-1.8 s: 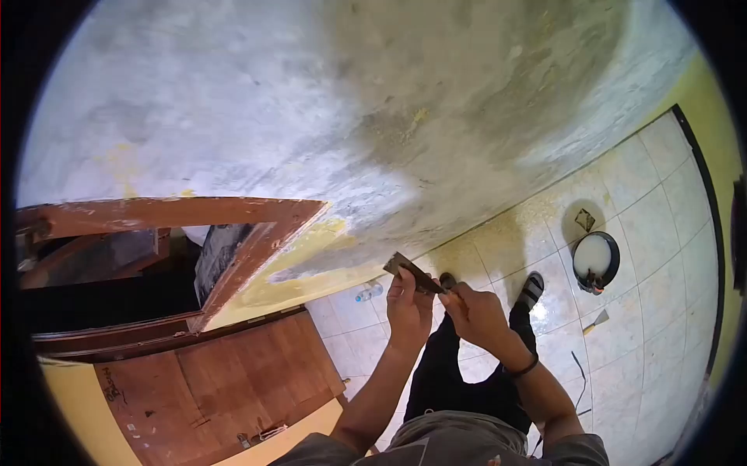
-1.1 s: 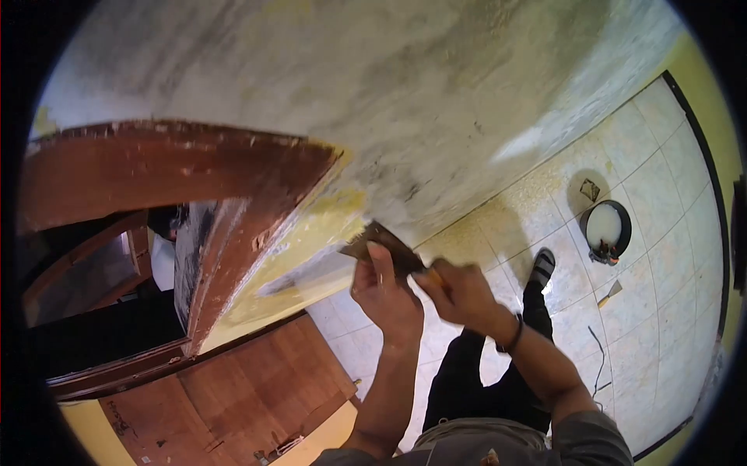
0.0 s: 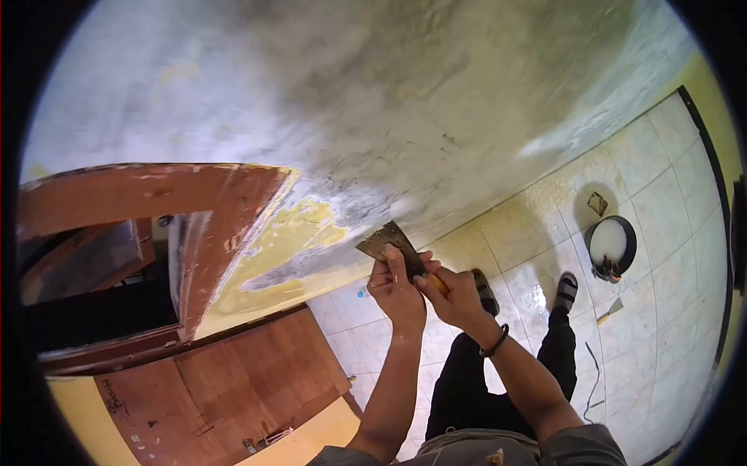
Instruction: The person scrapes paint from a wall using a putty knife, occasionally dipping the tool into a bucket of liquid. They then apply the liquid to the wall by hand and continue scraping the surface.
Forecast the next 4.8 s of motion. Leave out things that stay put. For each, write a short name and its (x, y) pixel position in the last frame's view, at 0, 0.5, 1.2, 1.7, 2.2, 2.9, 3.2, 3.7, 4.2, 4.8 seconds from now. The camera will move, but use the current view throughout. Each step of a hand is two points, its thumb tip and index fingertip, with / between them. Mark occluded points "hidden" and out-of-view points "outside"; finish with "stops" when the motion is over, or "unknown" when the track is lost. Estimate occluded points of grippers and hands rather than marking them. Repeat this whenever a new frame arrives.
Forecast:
putty knife with orange handle and dirty blade: (405, 255) (390, 259) (378, 280) (387, 265) (395, 265) (390, 269) (393, 266) (380, 253) (379, 250) (416, 266)
left hand: (386, 249)/(405, 254) (366, 255)/(387, 255) (352, 276)/(380, 275) (357, 263)/(383, 265) (365, 267)/(389, 273) (360, 267)/(387, 271) (358, 267)/(385, 268) (338, 251)/(364, 251) (325, 263)/(356, 264) (377, 267)/(404, 276)
right hand: (416, 281)/(421, 272) (400, 280)/(415, 280) (395, 301)/(410, 302) (411, 288)/(421, 297) (423, 290)/(429, 298) (416, 293)/(418, 300) (417, 288)/(416, 280) (408, 275)/(411, 281) (413, 274)/(413, 271) (432, 277)/(433, 276)

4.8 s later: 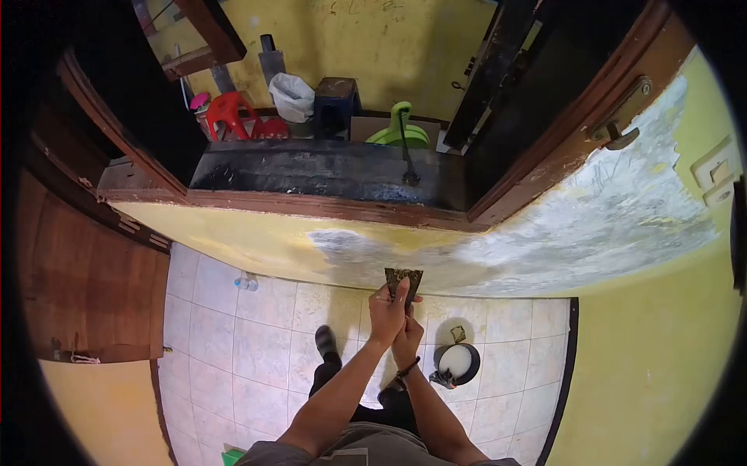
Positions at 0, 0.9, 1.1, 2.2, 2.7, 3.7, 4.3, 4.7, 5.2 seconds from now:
putty knife with orange handle and dirty blade: (407, 292) (406, 287) (406, 284) (406, 276) (404, 276) (407, 290) (399, 290) (401, 279) (414, 264)
left hand: (407, 280)/(409, 293) (407, 268)/(404, 281) (406, 264)/(398, 283) (408, 259)/(393, 284) (406, 276)/(390, 298) (409, 273)/(398, 294) (403, 278)/(383, 296) (405, 267)/(385, 288) (421, 258)/(400, 276)
right hand: (403, 304)/(395, 305) (394, 303)/(398, 317) (394, 302)/(398, 313) (391, 295)/(394, 306) (381, 314)/(389, 323) (395, 306)/(397, 317) (382, 315)/(386, 325) (384, 318)/(388, 329) (389, 303)/(399, 307)

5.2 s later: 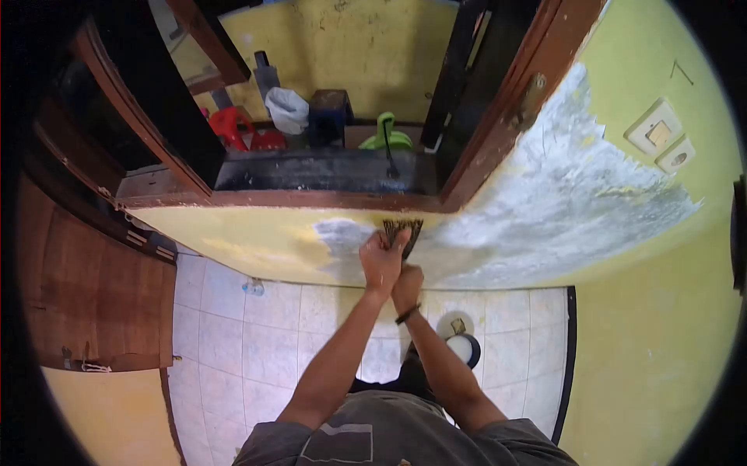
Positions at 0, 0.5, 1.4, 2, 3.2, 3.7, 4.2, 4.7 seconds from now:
putty knife with orange handle and dirty blade: (404, 246) (400, 252) (403, 261) (404, 252) (395, 266) (394, 284) (402, 252) (398, 271)
left hand: (407, 236)/(391, 254) (403, 239)/(391, 262) (406, 245)/(389, 267) (406, 248)/(388, 269) (399, 234)/(386, 253) (397, 271)/(384, 288) (405, 238)/(389, 255) (400, 257)/(387, 275)
right hand: (386, 285)/(396, 288) (383, 303)/(390, 310) (385, 273)/(391, 280) (385, 287)/(391, 295) (384, 280)/(387, 291) (379, 298)/(384, 306) (380, 274)/(387, 281) (384, 292)/(391, 301)

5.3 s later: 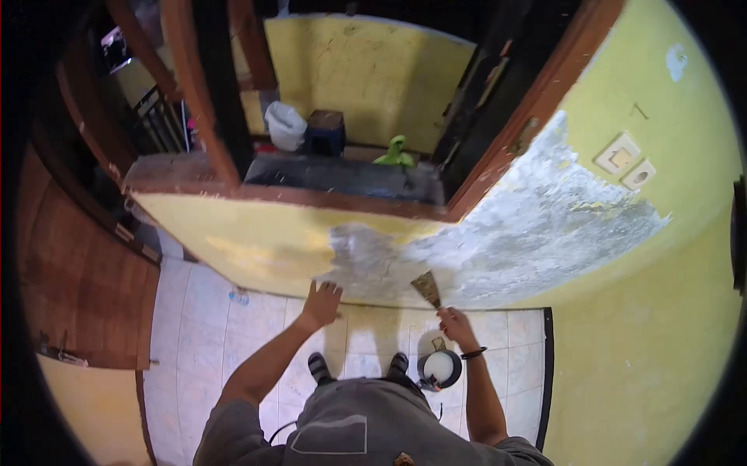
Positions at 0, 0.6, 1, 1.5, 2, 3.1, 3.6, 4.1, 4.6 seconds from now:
putty knife with orange handle and dirty blade: (433, 297) (427, 327) (443, 280) (426, 282) (401, 300) (433, 276) (426, 269) (418, 266) (421, 271)
left hand: (343, 317)/(339, 288) (351, 322)/(346, 310) (433, 281)/(429, 281) (410, 266)/(415, 264) (386, 279)/(388, 278) (420, 260)/(427, 262) (412, 255)/(419, 258) (404, 243)/(414, 244) (409, 256)/(419, 259)
right hand: (442, 310)/(438, 317) (440, 341)/(440, 340) (461, 296)/(460, 292) (474, 292)/(470, 275) (450, 302)/(446, 286) (444, 290)/(446, 294) (433, 283)/(438, 282) (426, 275)/(431, 276) (430, 284)/(435, 286)

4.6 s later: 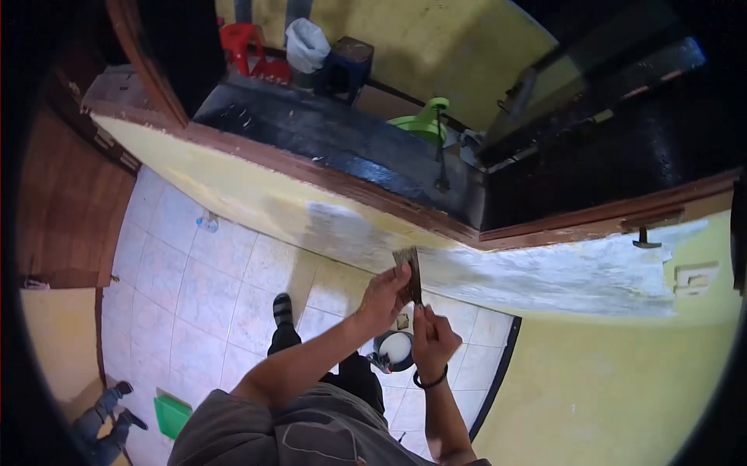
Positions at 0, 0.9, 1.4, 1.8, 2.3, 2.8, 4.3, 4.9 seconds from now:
putty knife with orange handle and dirty blade: (414, 290) (418, 283) (439, 303) (430, 300) (409, 266) (431, 283) (464, 328) (453, 352)
left hand: (404, 265)/(417, 272) (403, 250)/(418, 257) (429, 280)/(438, 286) (418, 275)/(429, 282) (391, 248)/(403, 253) (419, 264)/(428, 274) (439, 334)/(429, 328) (443, 344)/(447, 342)
right hand: (420, 312)/(426, 314) (422, 307)/(427, 312) (445, 326)/(450, 329) (438, 323)/(445, 326) (421, 288)/(431, 294) (437, 309)/(444, 317) (475, 349)/(473, 341) (469, 368)/(464, 358)

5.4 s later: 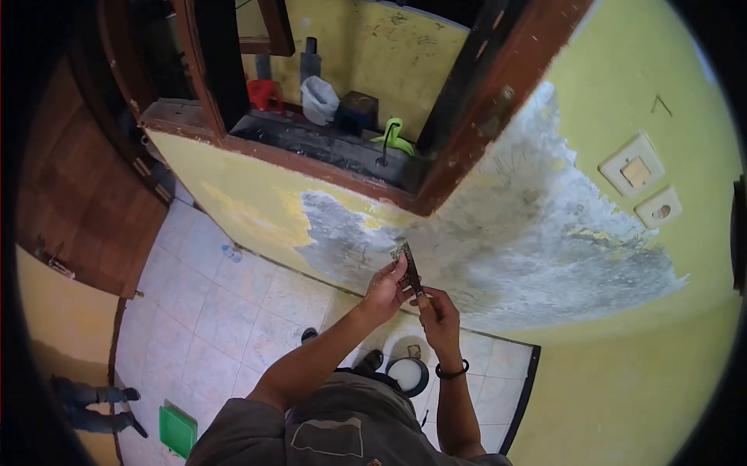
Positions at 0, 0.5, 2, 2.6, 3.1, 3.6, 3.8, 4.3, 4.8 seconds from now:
putty knife with orange handle and dirty blade: (414, 281) (418, 257) (385, 347) (338, 368) (347, 368) (355, 359) (356, 360) (342, 364) (340, 354)
dark rag with orange patches: (393, 388) (393, 388) (393, 388) (393, 388) (393, 388) (393, 388) (395, 388) (398, 398) (424, 386)
left hand: (401, 259)/(409, 267) (407, 234)/(413, 243) (399, 322)/(393, 333) (347, 368)/(335, 369) (355, 366)/(346, 368) (363, 357)/(353, 359) (365, 358)/(355, 360) (351, 363)/(340, 364) (348, 351)/(336, 353)
right hand: (422, 301)/(424, 289) (425, 278)/(426, 267) (449, 392)/(458, 384) (404, 391)/(404, 391) (400, 373)/(402, 376) (439, 389)/(442, 390) (405, 388)/(409, 387) (413, 392)/(413, 396) (437, 385)/(433, 378)

